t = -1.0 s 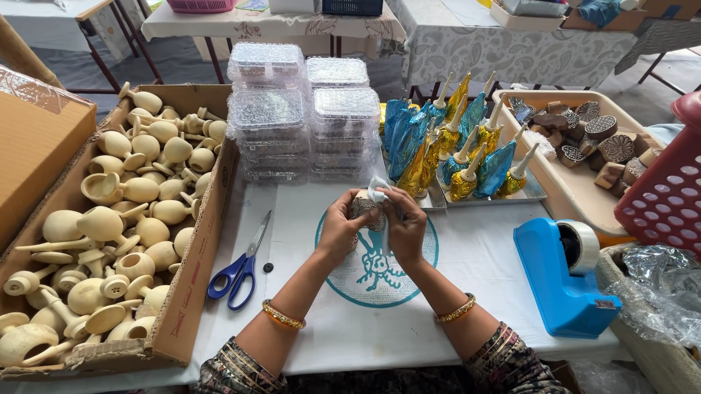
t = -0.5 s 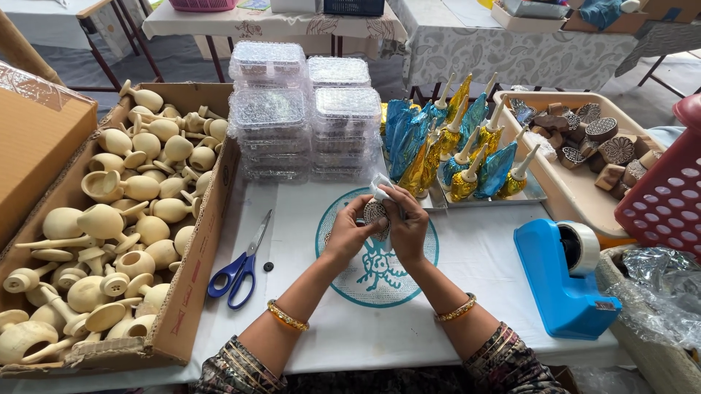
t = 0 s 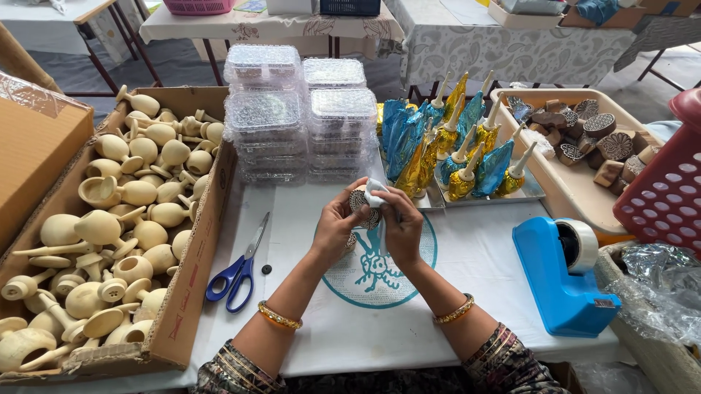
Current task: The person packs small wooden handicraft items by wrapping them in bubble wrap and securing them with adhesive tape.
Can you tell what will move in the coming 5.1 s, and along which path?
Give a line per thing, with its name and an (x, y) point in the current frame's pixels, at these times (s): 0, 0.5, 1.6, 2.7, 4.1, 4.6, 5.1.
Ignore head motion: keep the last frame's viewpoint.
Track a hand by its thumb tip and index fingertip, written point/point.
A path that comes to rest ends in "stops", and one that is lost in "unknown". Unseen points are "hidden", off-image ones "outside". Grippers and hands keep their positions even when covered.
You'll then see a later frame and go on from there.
oval carved wooden printing block: (363, 204) (354, 206) (346, 201) (335, 192) (328, 185) (334, 191) (356, 198)
small white wiping cloth: (375, 194) (363, 200) (359, 196) (361, 194) (357, 200) (363, 197) (373, 196)
left hand: (367, 207)/(365, 179) (346, 195)/(358, 178) (326, 189)/(347, 178) (332, 190)/(324, 167) (341, 186)/(333, 173) (350, 191)/(337, 174) (365, 199)/(361, 187)
right hand: (380, 203)/(374, 192) (367, 212)/(363, 193) (365, 215)/(362, 193) (361, 217)/(362, 195) (367, 216)/(363, 197) (365, 217)/(365, 193) (376, 211)/(377, 187)

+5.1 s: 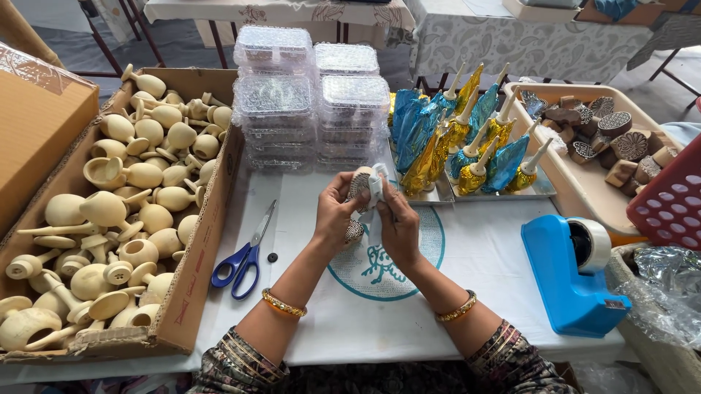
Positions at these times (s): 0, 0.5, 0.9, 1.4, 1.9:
oval carved wooden printing block: (361, 187) (328, 187) (328, 196) (328, 210) (328, 210)
round carved wooden printing block: (349, 232) (349, 232) (349, 232) (371, 198) (359, 181)
small white wiping cloth: (377, 186) (373, 200) (377, 194) (376, 183) (372, 181)
left hand: (369, 189)/(365, 177) (337, 193)/(330, 174) (357, 244)/(358, 206) (379, 201)/(380, 179) (371, 194)/(361, 164)
right hand: (379, 202)/(381, 177) (383, 206)/(372, 195) (388, 201)/(381, 185) (382, 198)/(381, 173) (375, 201)/(374, 173)

